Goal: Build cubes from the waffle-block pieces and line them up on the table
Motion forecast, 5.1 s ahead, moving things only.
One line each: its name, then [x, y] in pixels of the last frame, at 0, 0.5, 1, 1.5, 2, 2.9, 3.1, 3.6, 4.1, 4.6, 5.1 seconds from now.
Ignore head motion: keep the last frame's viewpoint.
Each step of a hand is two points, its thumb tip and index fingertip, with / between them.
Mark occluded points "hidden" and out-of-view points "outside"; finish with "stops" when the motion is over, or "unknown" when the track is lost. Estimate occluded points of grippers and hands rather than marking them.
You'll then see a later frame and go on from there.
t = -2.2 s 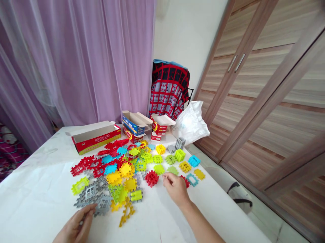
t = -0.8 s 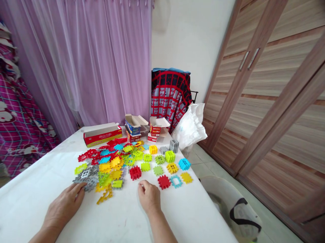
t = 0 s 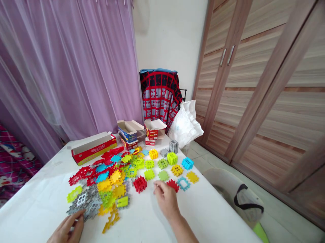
left hand: [83, 216]/[87, 211] [108, 181]/[108, 177] [152, 153]/[154, 149] [158, 148]/[158, 152] [160, 149]/[158, 155] [143, 150]/[146, 154] [144, 153]/[148, 156] [145, 154]/[149, 157] [144, 154]/[148, 158] [146, 150]/[149, 151] [151, 156]/[159, 150]
right hand: [154, 188]/[151, 189] [188, 145]/[187, 147] [196, 145]/[195, 146] [197, 145]/[196, 147] [196, 146]/[195, 147] stops

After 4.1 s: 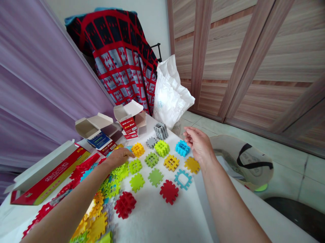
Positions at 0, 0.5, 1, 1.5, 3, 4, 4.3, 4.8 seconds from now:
left hand: [125, 156]/[133, 158] [125, 151]/[131, 150] [134, 156]/[143, 144] [135, 156]/[144, 147] [132, 153]/[143, 146] [134, 155]/[143, 147] stops

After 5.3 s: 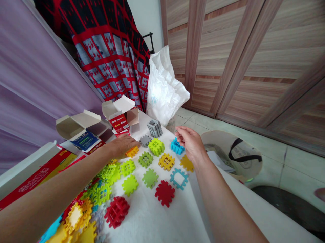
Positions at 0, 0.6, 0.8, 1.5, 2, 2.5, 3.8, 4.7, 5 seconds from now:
left hand: [129, 155]/[138, 149] [129, 155]/[139, 149] [123, 155]/[136, 145] [121, 154]/[127, 142] [121, 151]/[126, 142] [122, 151]/[126, 143] [134, 153]/[132, 139] [134, 153]/[130, 142] [129, 148]/[125, 140]

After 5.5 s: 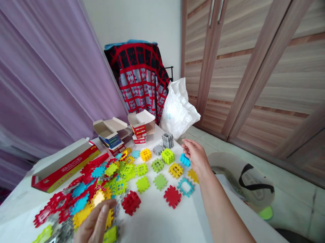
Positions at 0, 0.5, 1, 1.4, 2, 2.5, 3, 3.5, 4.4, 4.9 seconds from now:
bright yellow flat waffle piece: [99, 198] [99, 198] [99, 198] [99, 198] [99, 198] [99, 198] [98, 212] [97, 229] [110, 239] [110, 241]
left hand: [105, 208]/[113, 203] outside/[72, 239] outside/[65, 235] outside/[62, 237] outside [96, 212]/[94, 202] [88, 208]/[91, 207] [84, 242]/[93, 236] outside outside
right hand: [183, 141]/[183, 141] [147, 200]/[148, 200] [148, 215]/[145, 211] [152, 213]/[149, 209] [148, 218]/[145, 215] [141, 212]/[139, 210] [141, 214]/[137, 212] [139, 219]/[137, 216] outside/[118, 228] outside/[116, 239]

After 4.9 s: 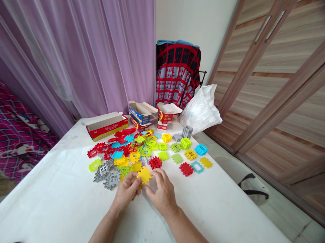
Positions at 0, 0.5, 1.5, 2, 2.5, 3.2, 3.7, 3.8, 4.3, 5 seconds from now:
bright yellow flat waffle piece: [144, 175] [168, 172] [169, 168] stops
darker yellow flat waffle piece: [136, 167] [136, 167] [136, 167] [136, 167] [136, 167] [136, 168] [132, 180] stops
left hand: [142, 176]/[138, 179] [136, 174]/[139, 177] [106, 171]/[112, 173] [95, 171]/[103, 172] [96, 171]/[104, 172] [102, 171]/[108, 172] [114, 172]/[115, 170] stops
right hand: [150, 185]/[150, 175] [171, 179]/[173, 174] [171, 175]/[172, 171] [157, 178]/[154, 176] [134, 175]/[136, 174] [140, 168]/[138, 170] [140, 171]/[137, 173] [134, 178]/[133, 179] [155, 173]/[153, 164] [158, 168]/[161, 163]

